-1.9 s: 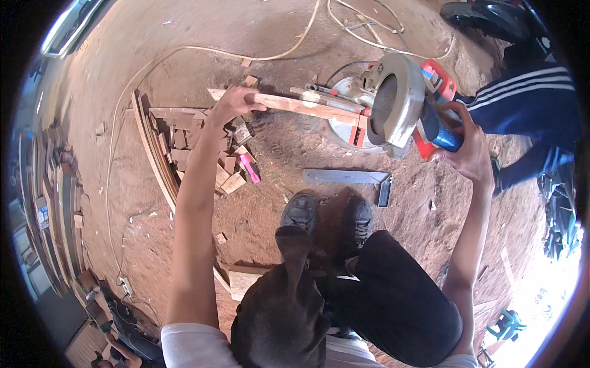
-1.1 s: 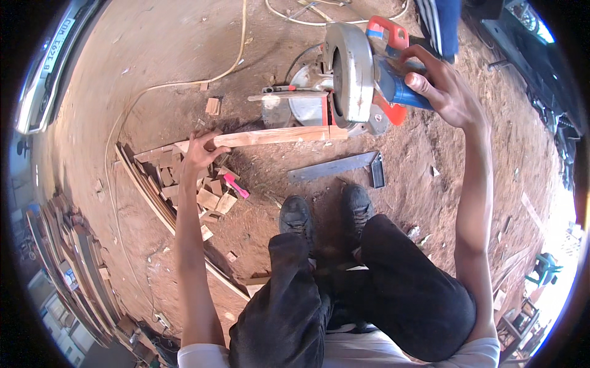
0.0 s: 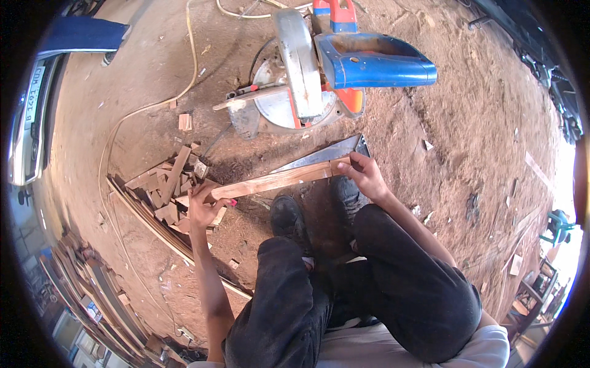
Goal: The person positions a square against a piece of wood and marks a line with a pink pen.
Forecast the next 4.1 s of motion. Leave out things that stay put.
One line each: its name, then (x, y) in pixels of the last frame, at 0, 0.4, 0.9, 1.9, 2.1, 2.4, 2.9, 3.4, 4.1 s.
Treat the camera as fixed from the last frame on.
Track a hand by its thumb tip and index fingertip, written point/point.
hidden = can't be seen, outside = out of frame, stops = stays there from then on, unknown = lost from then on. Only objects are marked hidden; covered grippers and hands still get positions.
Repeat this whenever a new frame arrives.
long wooden plank with angled end: (269, 182) (272, 183) (273, 185) (281, 183) (285, 182) (292, 180) (285, 185) (227, 206) (227, 206)
small wood offcut: (340, 166) (341, 167) (341, 165) (364, 166) (358, 170) (372, 157) (398, 148) (288, 176) (193, 117)
left hand: (230, 202)/(217, 186) (230, 203)/(218, 188) (235, 206)/(222, 190) (239, 209)/(226, 196) (241, 208)/(230, 197) (246, 200)/(235, 185) (251, 207)/(243, 193) (283, 187)/(280, 180) (203, 137)/(199, 126)
right hand: (339, 167)/(340, 164) (341, 165)/(336, 167) (347, 152)/(340, 158) (364, 176)/(364, 160) (359, 179)/(359, 163) (371, 162)/(376, 144) (399, 151)/(402, 138) (296, 182)/(295, 156) (346, 170)/(344, 163)

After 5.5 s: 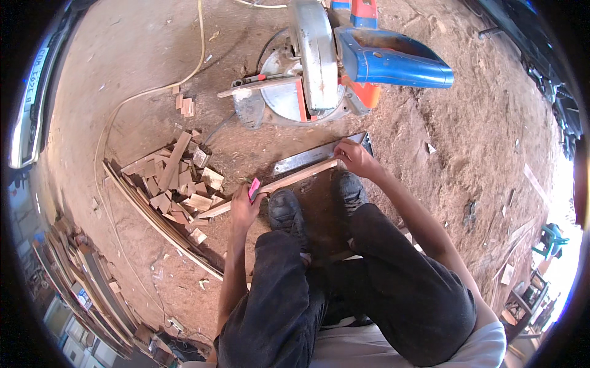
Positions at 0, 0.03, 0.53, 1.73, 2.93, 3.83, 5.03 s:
long wooden plank with angled end: (275, 186) (274, 186) (273, 186) (291, 194) (288, 173) (281, 170) (286, 163)
pink pen-like utility knife: (254, 190) (253, 190) (252, 192) (253, 195) (273, 153) (259, 167) (213, 176)
metal try square with black handle: (323, 153) (323, 153) (323, 153) (323, 153) (395, 131) (379, 141) (362, 133)
left hand: (265, 194)/(253, 188) (265, 194)/(253, 188) (263, 194)/(252, 187) (266, 201)/(258, 195) (281, 170)/(267, 156) (257, 173)/(255, 162) (232, 181)/(227, 175)
right hand: (338, 156)/(338, 153) (338, 157)/(338, 154) (336, 162)/(334, 156) (376, 136)/(373, 134) (422, 145)/(440, 136) (410, 152)/(423, 141) (337, 156)/(335, 144)

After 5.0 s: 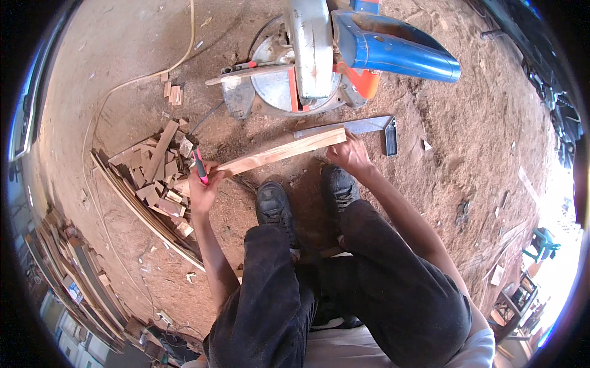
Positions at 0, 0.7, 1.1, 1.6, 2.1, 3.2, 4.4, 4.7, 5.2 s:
long wooden plank with angled end: (275, 155) (277, 154) (276, 155) (269, 161) (267, 163) (270, 167) (282, 165) (286, 162) (289, 165)
pink pen-like utility knife: (200, 167) (202, 164) (203, 166) (213, 162) (222, 160) (226, 162) (267, 156) (278, 162) (286, 177)
left hand: (220, 172)/(216, 165) (222, 171)/(217, 166) (224, 173)/(217, 168) (232, 171)/(227, 166) (238, 171)/(229, 170) (240, 173)/(231, 172) (276, 164)/(262, 155) (285, 171)/(273, 163) (287, 184)/(281, 173)
right hand: (330, 148)/(329, 136) (326, 152)/(314, 141) (322, 160)/(320, 149) (321, 160)/(320, 148) (326, 160)/(327, 151) (330, 158)/(334, 151) (397, 139)/(393, 139) (378, 147)/(377, 154) (372, 180)/(378, 188)

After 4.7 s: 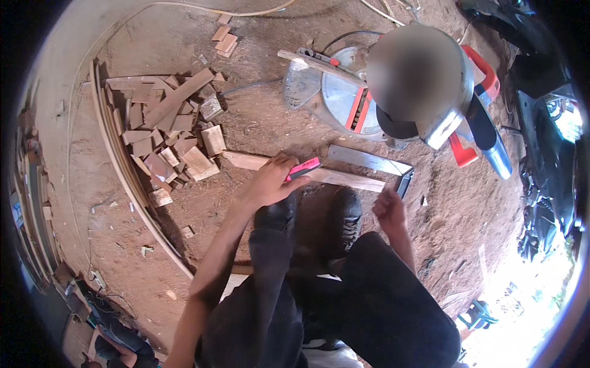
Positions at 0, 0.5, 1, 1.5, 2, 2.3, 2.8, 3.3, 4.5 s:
long wooden plank with angled end: (313, 172) (308, 180) (303, 186) (302, 186) (303, 180) (313, 175) (309, 171) stops
pink pen-like utility knife: (302, 168) (298, 186) (295, 197) (295, 200) (296, 188) (301, 179) (295, 177) (294, 179) (308, 189)
left hand: (308, 181)/(295, 167) (296, 193)/(295, 179) (289, 201)/(294, 185) (289, 201)/(293, 187) (297, 194)/(294, 180) (307, 191)/(300, 173) (299, 188)/(296, 167) (297, 190)/(290, 178) (303, 197)/(300, 188)
right hand: (390, 189)/(386, 195) (371, 216)/(374, 224) (371, 209)/(377, 219) (371, 208)/(377, 216) (374, 213)/(375, 223) (380, 210)/(373, 208) (384, 194)/(380, 189) (401, 192)/(395, 183) (415, 198)/(417, 192)

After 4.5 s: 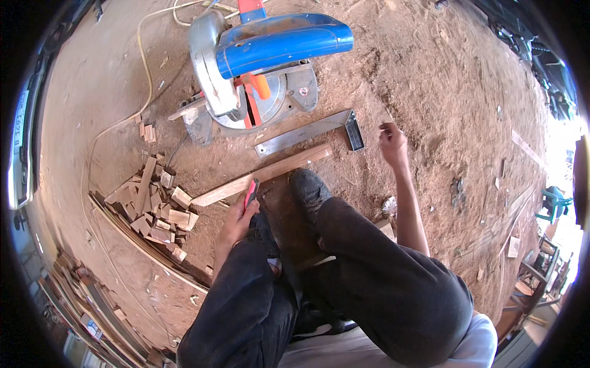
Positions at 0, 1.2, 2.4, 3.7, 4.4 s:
pink pen-like utility knife: (251, 194) (269, 197) (267, 200) (323, 164) (323, 164)
left hand: (256, 201)/(256, 195) (272, 206)/(269, 195) (271, 205)/(263, 197) (226, 202)/(221, 188) (213, 190)/(211, 172)
right hand: (382, 133)/(381, 126) (279, 192)/(277, 186) (289, 187)/(289, 181) (328, 162)/(318, 143) (313, 177)/(312, 158)

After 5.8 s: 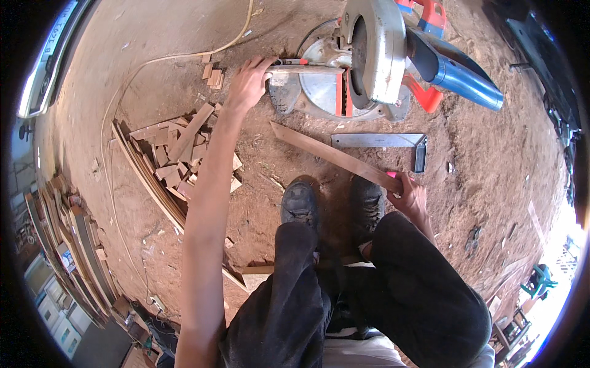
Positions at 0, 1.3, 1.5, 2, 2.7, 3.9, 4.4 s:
long wooden plank with angled end: (337, 157) (339, 159) (346, 145) (361, 131) (351, 148) (371, 136) (371, 133)
left hand: (266, 75)/(276, 58) (271, 75)/(288, 47) (266, 76)/(267, 53) (313, 128)/(319, 106) (310, 128)/(305, 113) (350, 147)/(346, 122) (347, 148)/(345, 126)
right hand: (389, 192)/(397, 175) (393, 185)/(400, 171) (398, 180)/(407, 166) (396, 184)/(409, 171) (391, 205)/(397, 192) (385, 194)/(396, 194) (384, 193)/(395, 195)

